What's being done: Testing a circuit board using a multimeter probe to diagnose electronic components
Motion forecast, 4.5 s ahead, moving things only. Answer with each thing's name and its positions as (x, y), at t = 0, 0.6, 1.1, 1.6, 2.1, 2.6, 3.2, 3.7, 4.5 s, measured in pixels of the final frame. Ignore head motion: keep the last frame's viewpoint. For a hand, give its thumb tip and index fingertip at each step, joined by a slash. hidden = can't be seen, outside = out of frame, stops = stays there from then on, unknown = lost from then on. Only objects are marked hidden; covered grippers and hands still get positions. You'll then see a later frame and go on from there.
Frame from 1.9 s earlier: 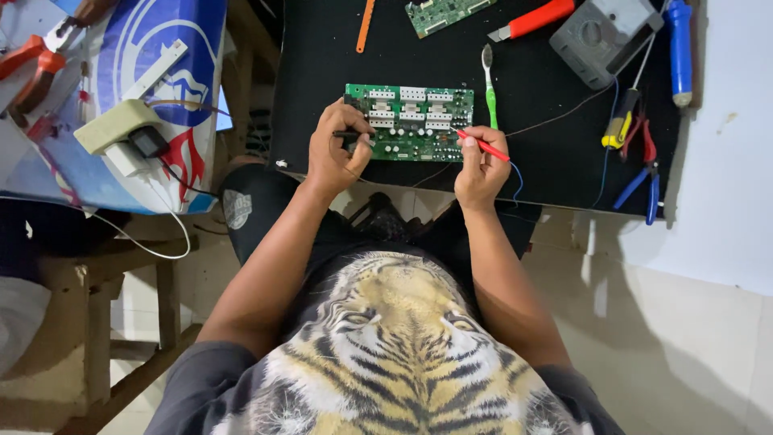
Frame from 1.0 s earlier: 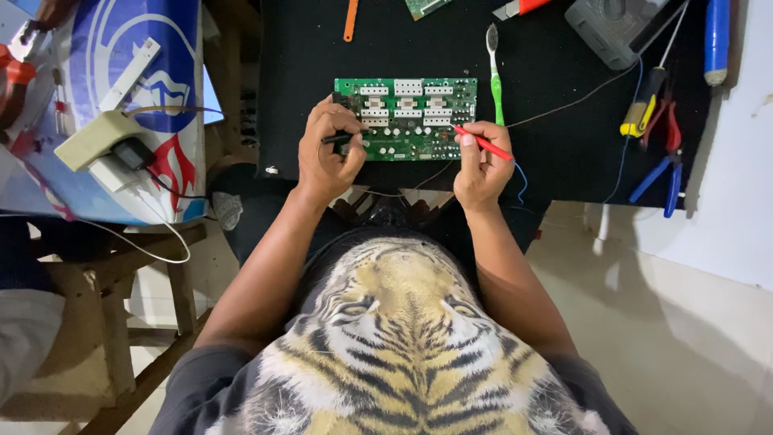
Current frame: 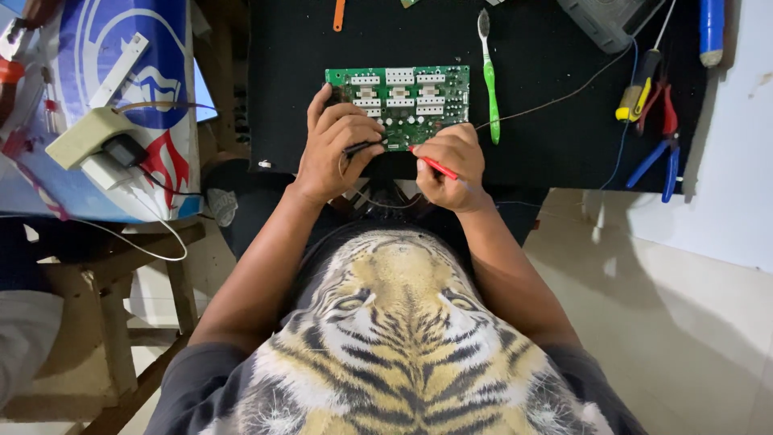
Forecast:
red multimeter probe: (436, 166) (425, 165) (429, 156) (431, 154) (431, 154) (430, 155) (481, 132) (506, 133) (475, 132)
black multimeter probe: (360, 146) (366, 141) (371, 130) (378, 127) (381, 130) (379, 128) (329, 135) (310, 123) (354, 181)
green circuit board with white connectors: (397, 109) (397, 109) (397, 109) (397, 109) (397, 109) (397, 109) (395, 109) (393, 111) (373, 111)
left hand: (387, 143)/(380, 137) (390, 141)/(381, 128) (392, 132)/(382, 127) (397, 131)/(385, 126) (399, 133)/(384, 127) (398, 129)/(384, 127) (352, 131)/(352, 126) (325, 118)/(333, 115) (375, 174)/(376, 164)
right hand: (418, 158)/(414, 153) (410, 154)/(408, 146) (413, 147)/(414, 143) (414, 145)/(413, 142) (415, 145)/(415, 144) (414, 147)/(415, 144) (472, 123)/(472, 108) (501, 130)/(497, 111) (468, 127)/(468, 112)

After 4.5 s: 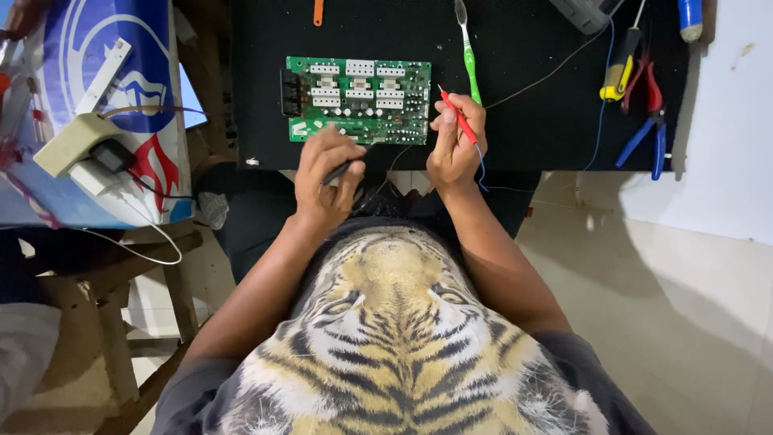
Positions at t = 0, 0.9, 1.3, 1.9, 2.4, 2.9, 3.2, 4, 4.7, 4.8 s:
red multimeter probe: (459, 117) (459, 115) (459, 129) (444, 137) (440, 129) stops
black multimeter probe: (339, 170) (348, 156) (355, 148) (363, 146) (368, 144) (373, 142) (378, 138) (386, 146) (387, 141) (387, 140)
left hand: (361, 162)/(361, 152) (373, 149)/(369, 132) (378, 139)/(380, 128) (383, 139)/(385, 126) (388, 140)/(389, 125) (390, 139)/(388, 123) (395, 131)/(390, 122) (400, 133)/(396, 127) (403, 132)/(399, 120) (403, 131)/(399, 121)
right hand: (452, 112)/(451, 97) (444, 110)/(440, 102) (440, 125)/(439, 125) (428, 130)/(426, 125) (424, 125)/(422, 121) stops

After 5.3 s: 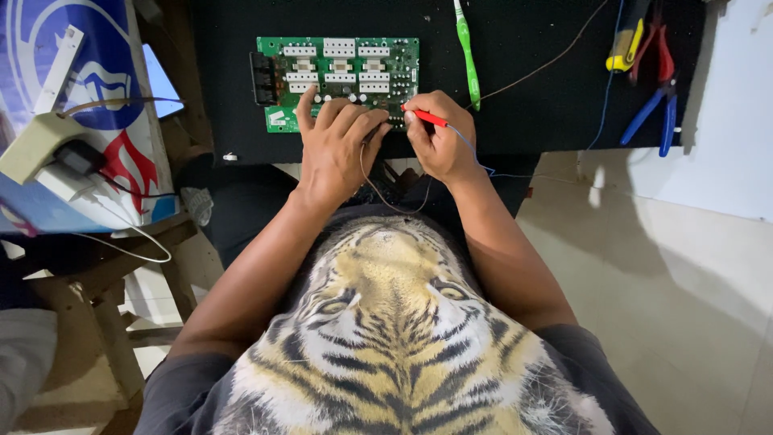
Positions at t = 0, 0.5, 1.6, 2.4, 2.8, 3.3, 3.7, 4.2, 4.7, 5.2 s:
red multimeter probe: (428, 117) (427, 118) (426, 117) (425, 120) (435, 88) (427, 98) (426, 103) (427, 108) (427, 113) (426, 114)
right hand: (408, 111)/(405, 105) (410, 111)/(406, 105) (407, 111)/(403, 108) (406, 115)/(403, 114) (418, 91)/(411, 92) (411, 100)/(407, 99) (411, 102)/(407, 101) (414, 106)/(408, 105) (410, 111)/(405, 113) (411, 114)/(406, 115)

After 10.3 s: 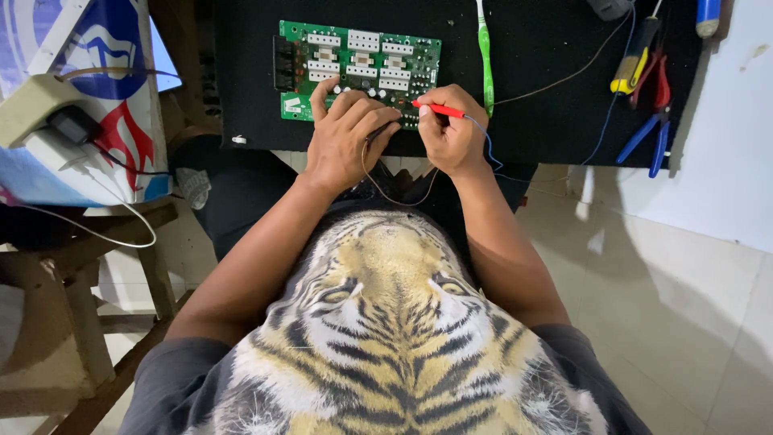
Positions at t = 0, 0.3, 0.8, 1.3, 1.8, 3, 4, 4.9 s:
black multimeter probe: (378, 130) (378, 130) (378, 131) (379, 130) (379, 130) (375, 129) (378, 114) (376, 115)

